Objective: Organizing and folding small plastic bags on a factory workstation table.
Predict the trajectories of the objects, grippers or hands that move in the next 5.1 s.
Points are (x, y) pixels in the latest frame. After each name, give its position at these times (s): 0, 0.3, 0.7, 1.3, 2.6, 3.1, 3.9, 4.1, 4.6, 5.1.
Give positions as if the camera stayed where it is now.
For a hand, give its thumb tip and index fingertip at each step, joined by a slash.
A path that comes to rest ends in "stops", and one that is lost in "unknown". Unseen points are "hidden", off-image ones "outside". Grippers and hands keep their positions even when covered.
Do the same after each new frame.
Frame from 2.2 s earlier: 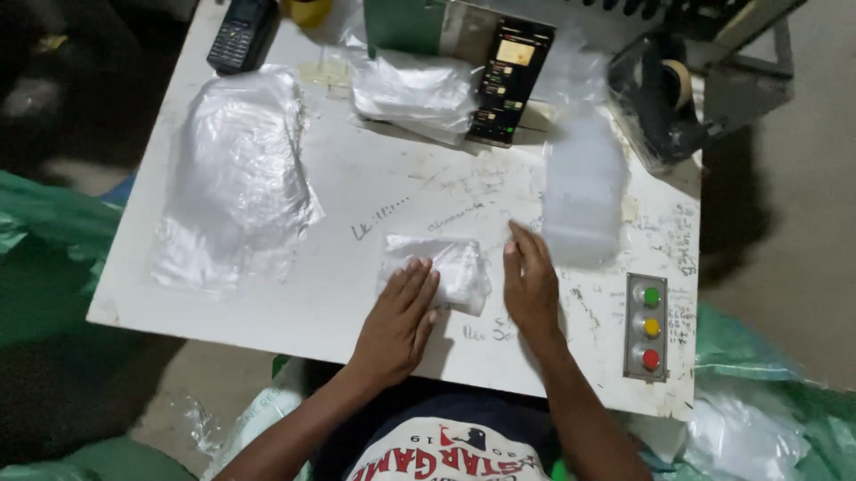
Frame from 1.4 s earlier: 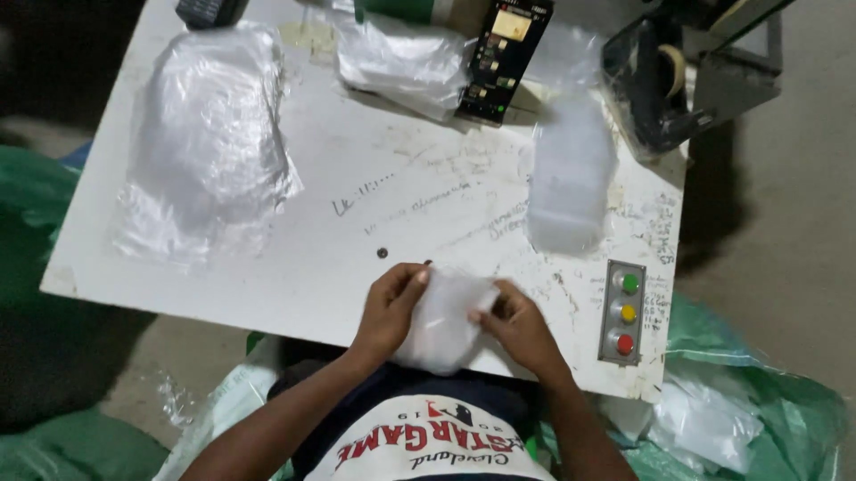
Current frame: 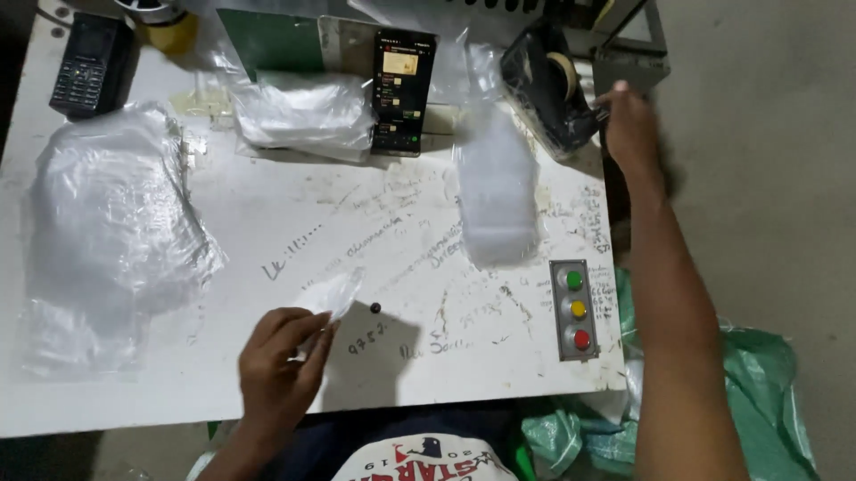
folded packet of clear plastic bags: (325, 307) (341, 303) (338, 298) (374, 297) (311, 186) stops
bundle of small clear plastic bags: (496, 187) (496, 187) (496, 187) (496, 187) (465, 243) (457, 303) (373, 274) (373, 305) (400, 321) (439, 340)
left hand: (334, 330)/(325, 319) (348, 324)/(342, 317) (350, 320)/(342, 312) (403, 317)/(407, 319) (377, 285)/(332, 249) (394, 314)/(416, 304) (334, 274)/(313, 252) (341, 302)/(332, 302) (195, 298)/(190, 291) (172, 324)/(173, 320)
right hand: (623, 84)/(601, 101) (574, 91)/(575, 99) (581, 94)/(585, 99) (445, 268)/(445, 267) (457, 243)/(472, 218) (450, 289)/(442, 269) (378, 315)/(370, 282) (379, 309)/(379, 283) (398, 332)/(400, 301) (446, 339)/(444, 314)

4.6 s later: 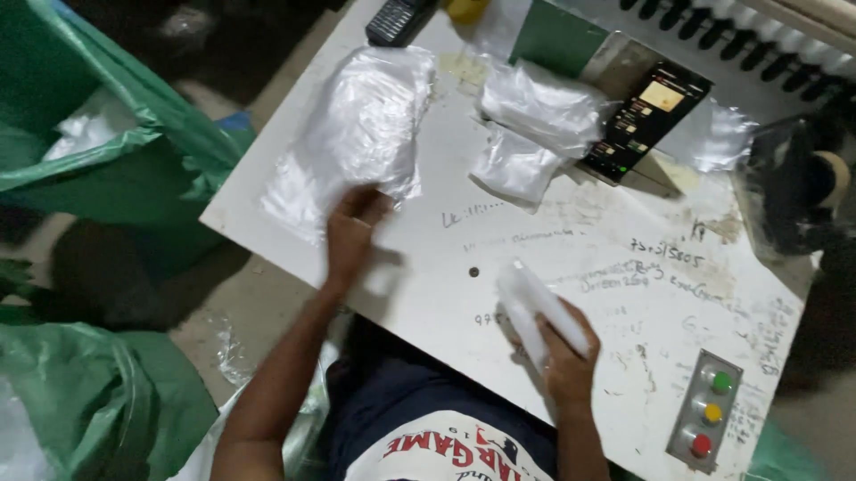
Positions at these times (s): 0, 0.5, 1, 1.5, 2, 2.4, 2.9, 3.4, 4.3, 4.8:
bundle of small clear plastic bags: (538, 315) (556, 354) (673, 393) (644, 365) (595, 360) (601, 328) (612, 279) (518, 280) (527, 279) (516, 352)
single clear plastic bag: hidden hidden (576, 321) (579, 310) (572, 329) (603, 314) (613, 279) hidden hidden hidden
left hand: (397, 208)/(393, 202) (372, 219)/(375, 216) (533, 275)/(556, 317) (549, 308)/(542, 298) (541, 327)/(531, 321) (567, 325)/(592, 316) (602, 335)/(604, 338) (538, 327)/(549, 301) (557, 310)/(566, 282) (520, 306)/(521, 307)
right hand: (534, 323)/(546, 299) (566, 356)/(573, 333) (659, 391)/(670, 384) (645, 381)/(672, 353) (598, 363)/(602, 347) (594, 338)/(610, 322) (606, 327)/(605, 313) (552, 297)/(549, 295) (610, 247)/(605, 221) (542, 363)/(546, 340)

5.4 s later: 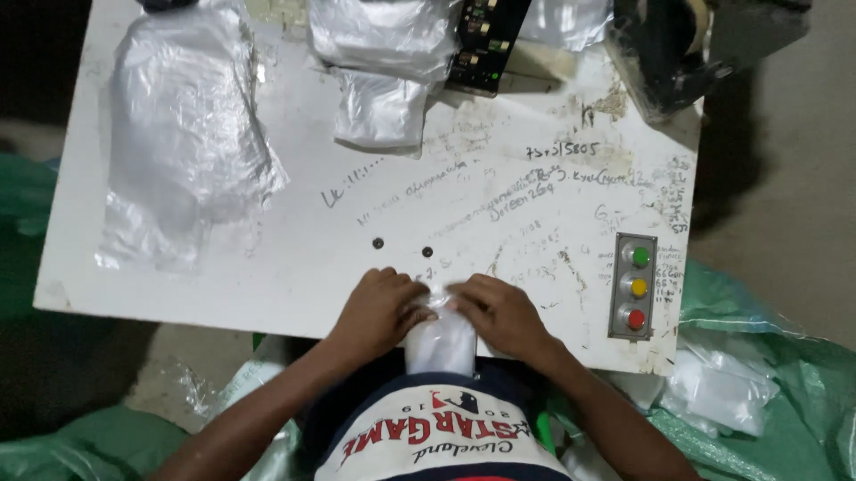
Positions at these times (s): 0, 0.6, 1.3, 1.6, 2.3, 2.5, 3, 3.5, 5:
folded packet of clear plastic bags: (380, 110) (380, 110) (380, 110) (380, 110) (374, 128) (373, 133) (615, 250) hidden hidden
bundle of small clear plastic bags: (440, 334) (424, 305) (401, 222) (428, 235) (368, 116) (371, 127) (617, 246) hidden hidden
left hand: (427, 309)/(426, 291) (414, 285)/(406, 291) (418, 255)/(417, 246) (451, 263)/(456, 263) (312, 105)/(301, 108) (363, 121)/(348, 147) (443, 227)/(441, 228) (449, 237)/(447, 238) outside
right hand: (453, 294)/(449, 287) (565, 222)/(544, 211) (699, 131)/(694, 139) (484, 235)/(482, 243) (396, 153)/(381, 116) (383, 182)/(371, 118) (588, 283)/(601, 261) (752, 349)/(769, 357) (527, 6)/(531, 8)

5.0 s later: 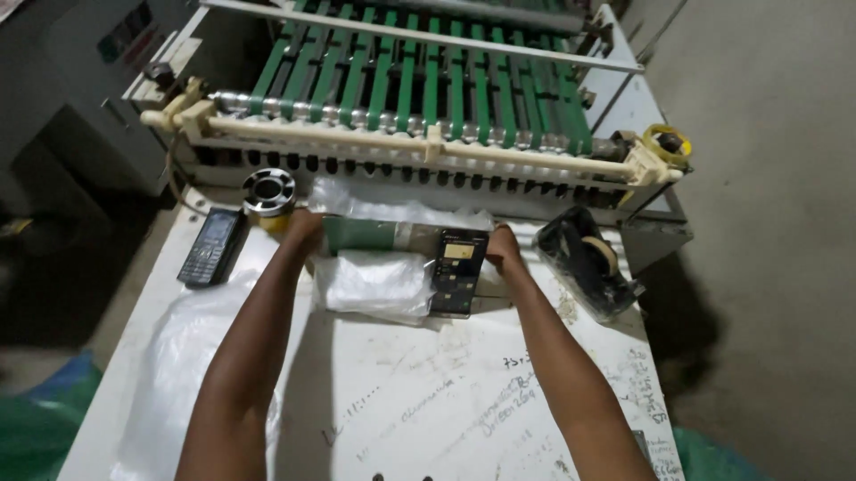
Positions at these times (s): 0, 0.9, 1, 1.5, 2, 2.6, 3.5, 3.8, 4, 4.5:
bundle of small clear plastic bags: (401, 214) outside outside (438, 471) (427, 438) outside outside outside (526, 478) (500, 474)
single clear plastic bag: hidden hidden hidden hidden hidden hidden outside (474, 453) (482, 456) (482, 466)
left hand: (333, 208)/(311, 207) (410, 440)/(419, 452) (423, 473)/(419, 480) (414, 474)/(420, 466) (412, 428)/(384, 395) (333, 466)/(330, 449) (432, 439)/(448, 454) (437, 444)/(436, 440) (427, 440)/(431, 441) (447, 464)/(448, 465)
right hand: (478, 240)/(481, 239) outside/(447, 459) outside/(461, 469) outside (434, 468)/(429, 431) outside/(436, 468) outside/(573, 465) outside outside/(525, 446) outside/(508, 456)

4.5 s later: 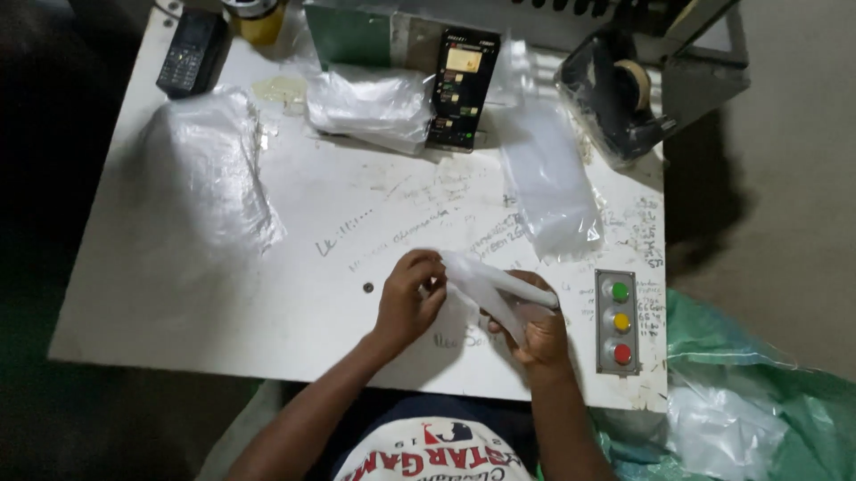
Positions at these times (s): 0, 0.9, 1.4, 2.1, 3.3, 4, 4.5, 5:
bundle of small clear plastic bags: (492, 291) (446, 235) (417, 253) (433, 332) (449, 347) (398, 267) (420, 270) (399, 242)
single clear plastic bag: (475, 283) (446, 235) hidden hidden hidden hidden hidden hidden
left hand: (441, 282)/(442, 281) (461, 300)/(465, 297) (417, 288)/(412, 250) (406, 299)/(398, 283) (426, 323)/(419, 328) (423, 301)/(421, 297) (446, 309)/(446, 308) (367, 231)/(366, 236)
right hand: (523, 301)/(502, 277) (477, 270)/(464, 274) (416, 285)/(416, 251) (480, 317)/(480, 294) (490, 310)/(475, 306) (671, 119)/(672, 130) (452, 288)/(460, 298) (493, 241)/(496, 232)

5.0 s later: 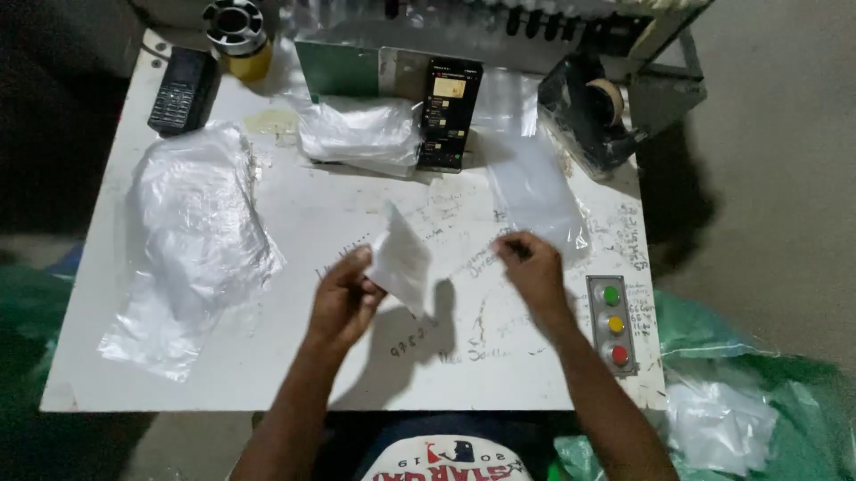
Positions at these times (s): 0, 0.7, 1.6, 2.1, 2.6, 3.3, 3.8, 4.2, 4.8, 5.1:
bundle of small clear plastic bags: (399, 261) (311, 199) stops
bundle of small clear plastic bags: (538, 198) (536, 197) (450, 291) (438, 269) (453, 310) (472, 322) (614, 304) (499, 319) (497, 317) (535, 298)
single clear plastic bag: hidden hidden hidden hidden hidden hidden (475, 327) (438, 304) (408, 318) (454, 284)
left hand: (370, 252)/(369, 257) (354, 273)/(333, 254) (431, 310)/(435, 306) (411, 263)/(381, 242) (428, 301)/(428, 298) (180, 314)/(174, 313) (437, 286)/(447, 299) (413, 295)/(415, 303) (432, 314)/(427, 291) (416, 301)/(416, 280)
right hand: (491, 253)/(492, 245) (524, 190)/(559, 165) (477, 319)/(463, 303) (439, 310)/(428, 273) (445, 327)/(453, 310) (491, 333)/(485, 304) (616, 326)/(624, 319) (515, 330)/(515, 298) (515, 332)/(509, 311) (515, 310)/(497, 296)

